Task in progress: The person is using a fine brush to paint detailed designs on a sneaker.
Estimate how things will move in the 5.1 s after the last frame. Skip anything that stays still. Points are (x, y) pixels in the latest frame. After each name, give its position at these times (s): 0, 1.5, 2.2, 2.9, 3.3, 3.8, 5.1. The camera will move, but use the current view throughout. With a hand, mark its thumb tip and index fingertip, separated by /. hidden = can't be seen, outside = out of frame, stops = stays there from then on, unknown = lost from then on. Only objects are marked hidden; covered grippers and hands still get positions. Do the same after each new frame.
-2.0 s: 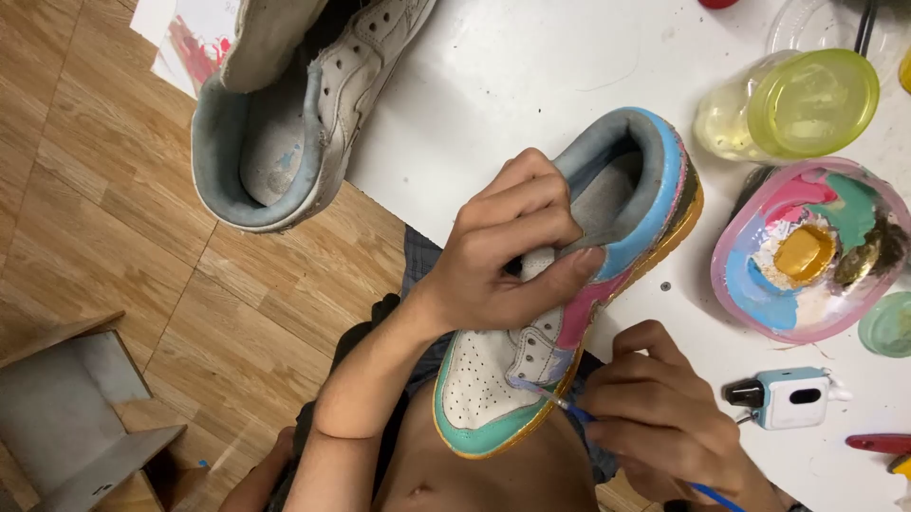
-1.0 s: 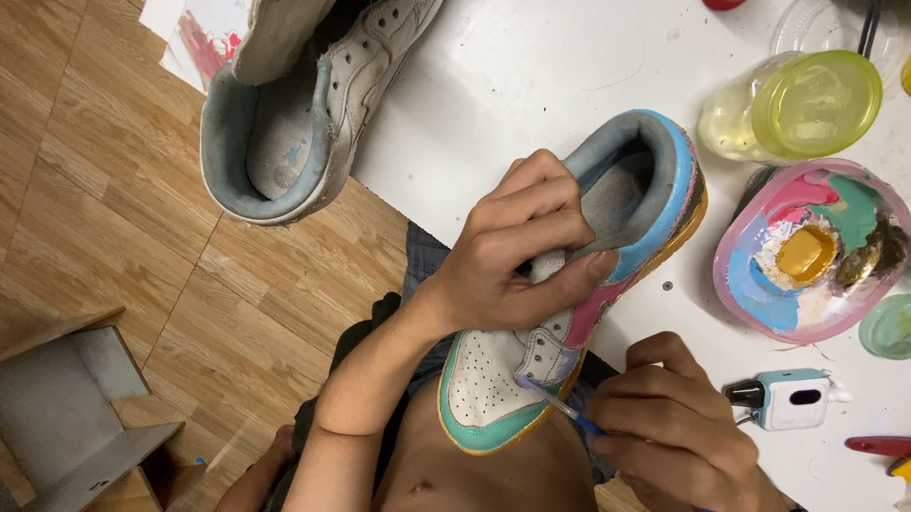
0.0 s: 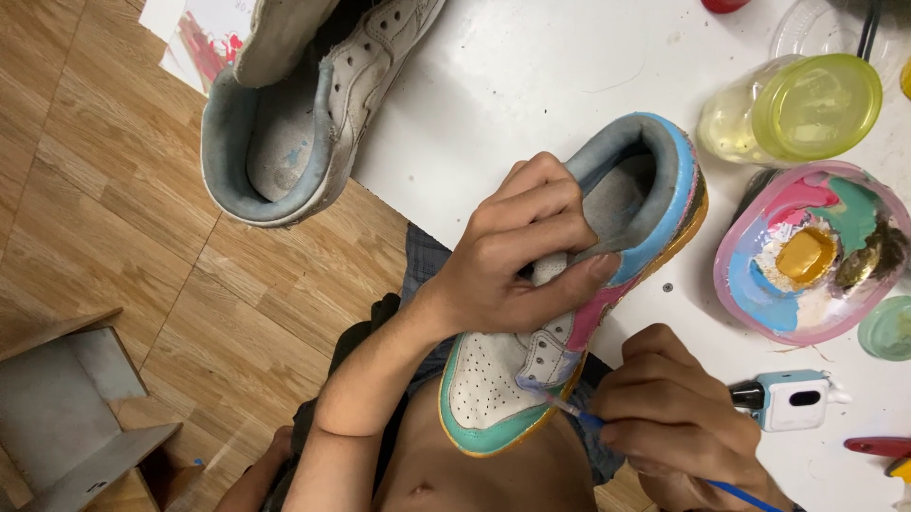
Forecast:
fine blue paintbrush: (658, 451) (681, 453) (658, 461) (661, 464) (649, 465) (665, 465) (647, 463)
right hand: (643, 456)/(610, 436) (625, 451)/(599, 424) (589, 442)/(592, 410) (630, 460)/(613, 427) (594, 447)/(598, 428) (626, 467)/(620, 430) (588, 449)/(588, 426)

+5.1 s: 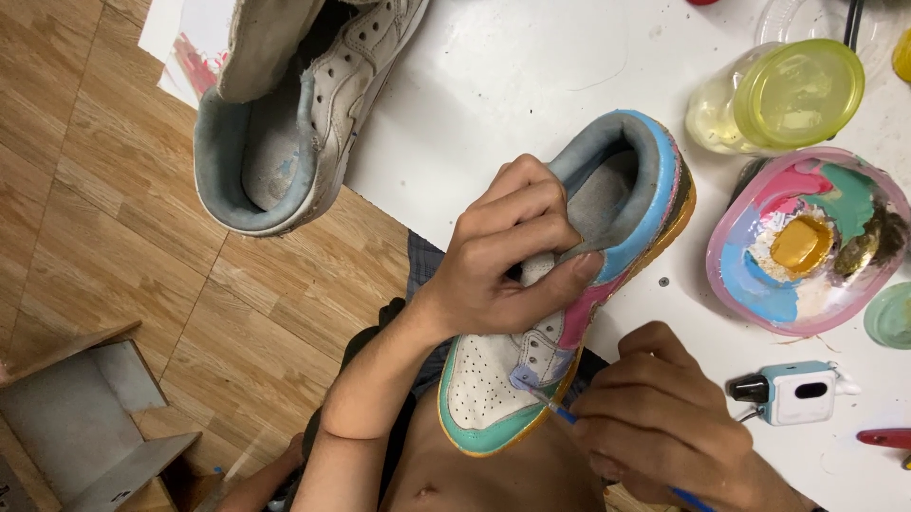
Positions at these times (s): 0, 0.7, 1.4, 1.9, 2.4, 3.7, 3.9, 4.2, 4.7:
multicolored painted sneaker: (569, 284) (568, 284) (567, 287) (564, 287) (566, 287) (580, 284) (584, 284) (590, 285) (591, 284)
fine blue paintbrush: (638, 458) (628, 460) (657, 451) (648, 468) (645, 466) (686, 464) (670, 464) stops
right hand: (578, 445)/(579, 422) (574, 448)/(577, 423) (589, 436)/(601, 407) (589, 465)/(593, 427) (583, 449)/(583, 427) (644, 450)/(621, 422) (604, 448)/(604, 426) (609, 452)/(597, 423) (605, 441)/(601, 428)

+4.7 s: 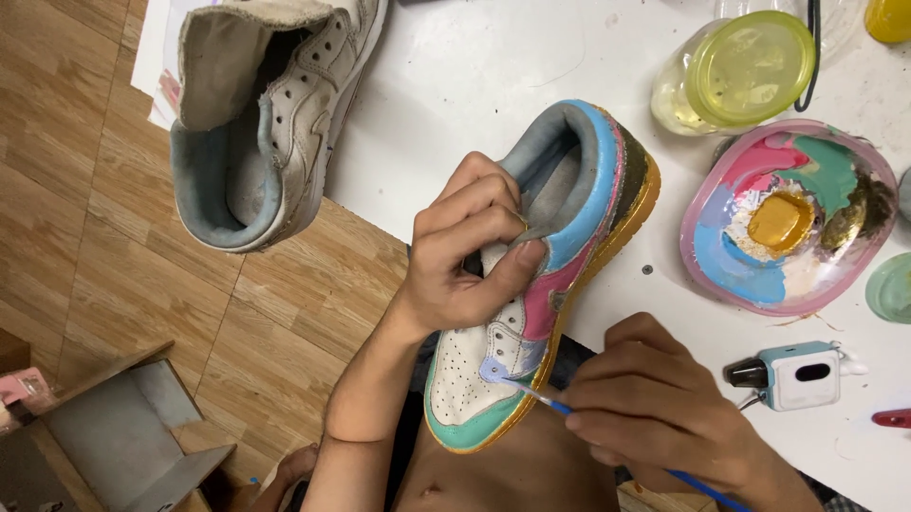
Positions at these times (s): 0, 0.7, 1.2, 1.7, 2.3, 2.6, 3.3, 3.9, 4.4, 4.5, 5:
multicolored painted sneaker: (541, 277) (545, 277) (528, 225) (545, 224) (569, 272) (561, 271) (544, 268) (533, 260) stops
fine blue paintbrush: (641, 455) (783, 435) outside (908, 162) (870, 305) outside (907, 298) outside (905, 294) (907, 285) (886, 307)
left hand: (541, 241)/(519, 249) (534, 233)/(516, 244) (574, 205)/(525, 229) (584, 202)/(558, 187) (568, 253)/(544, 255) (546, 243)/(527, 249) (517, 233)/(499, 243) (499, 229)/(486, 237) (484, 223)/(477, 234) (486, 225)/(478, 235) (492, 224)/(481, 238)
right hand: (575, 432)/(569, 419) (748, 433)/(698, 403) (841, 181)/outside (827, 139)/outside (810, 245)/(790, 239) (842, 259)/(804, 247) (831, 247)/(794, 235) (863, 286)/(810, 277) (831, 252)/(802, 249) (834, 245)/(801, 240) (802, 251)/(775, 236)

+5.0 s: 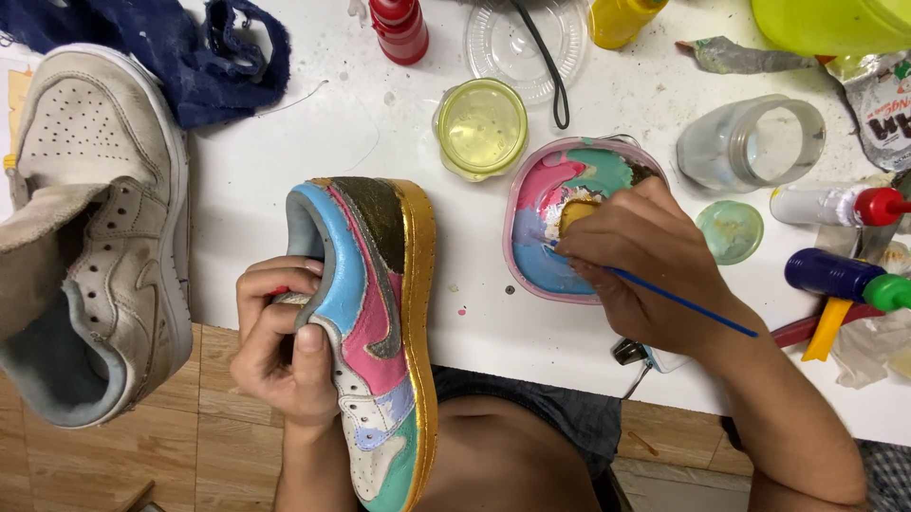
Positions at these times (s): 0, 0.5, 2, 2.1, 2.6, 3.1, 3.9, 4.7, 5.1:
multicolored painted sneaker: (369, 334) (370, 335) (341, 341) stops
fine blue paintbrush: (652, 287) (655, 292) (511, 384) (515, 391) (505, 429) (516, 420) (524, 406) (523, 430) (499, 446)
left hand: (310, 328)/(326, 330) (310, 328)/(327, 331) (289, 330)/(322, 329) (289, 330)/(318, 331) (289, 328)/(321, 327) (295, 329)/(322, 328) (289, 328)/(320, 328) stops
right hand: (579, 259)/(562, 249) (585, 260)/(563, 254) (453, 406)/(446, 400) (462, 413)/(458, 408) (437, 442)/(449, 430) (442, 435)/(448, 416) (451, 415)/(463, 397) (457, 434)/(455, 419) (448, 460)/(448, 439)

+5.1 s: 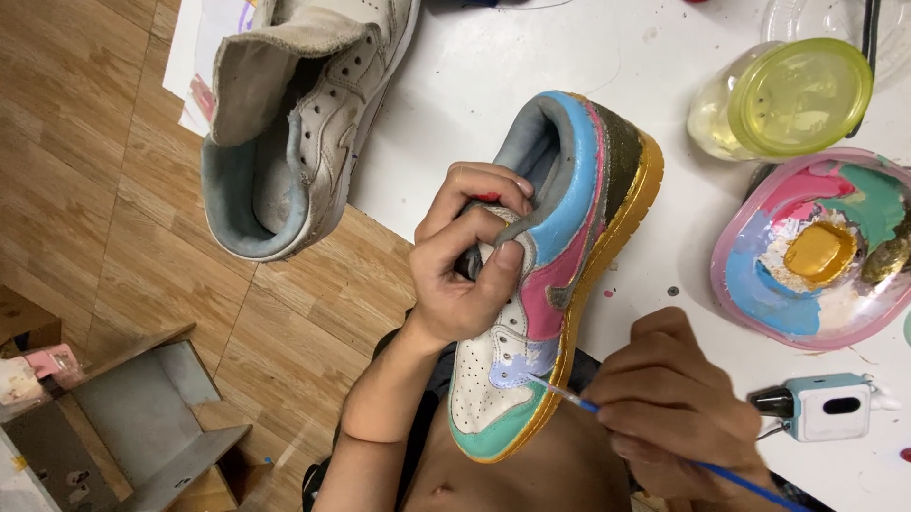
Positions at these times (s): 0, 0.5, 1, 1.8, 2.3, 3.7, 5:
fine blue paintbrush: (676, 449) (696, 443) (664, 450) (678, 442) (673, 442) (737, 439) (668, 446)
right hand: (611, 439)/(604, 416) (609, 421)/(601, 391) (597, 422)/(597, 404) (618, 418)/(607, 396) (618, 416)/(605, 390) (613, 396)/(597, 370) (599, 410)/(607, 398)

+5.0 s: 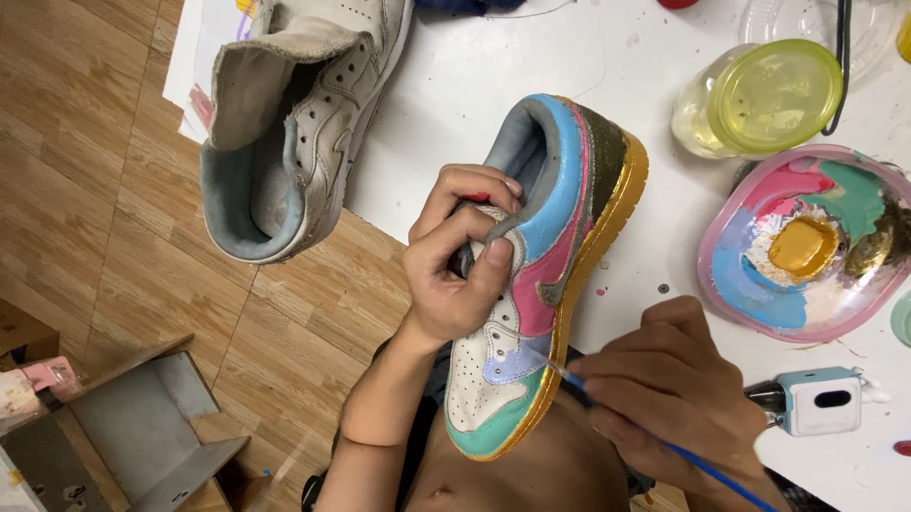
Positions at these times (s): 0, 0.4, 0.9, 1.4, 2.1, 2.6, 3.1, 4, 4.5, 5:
multicolored painted sneaker: (538, 277) (539, 277) (538, 277) (538, 278) (540, 278) (540, 277) (537, 276) (535, 281) (545, 249) (547, 279)
fine blue paintbrush: (656, 437) (658, 442) (651, 441) (646, 437) (672, 448) (664, 449) (647, 460) (757, 448) (879, 140) (854, 93)
left hand: (501, 240)/(501, 253) (501, 240)/(499, 256) (501, 238)/(500, 255) (504, 238)/(506, 255) (506, 242)/(509, 255) (504, 242)/(503, 255) (501, 240)/(499, 256) (507, 244)/(499, 255) (613, 220)/(576, 230) (657, 174)/(718, 20)
right hand: (588, 403)/(598, 393) (574, 409)/(586, 396) (578, 411)/(582, 394) (588, 405)/(587, 393) (603, 425)/(595, 398) (602, 428)/(587, 402) (589, 438)/(581, 413) (685, 417)/(664, 383) (740, 163)/(886, 63) (715, 158)/(853, 47)

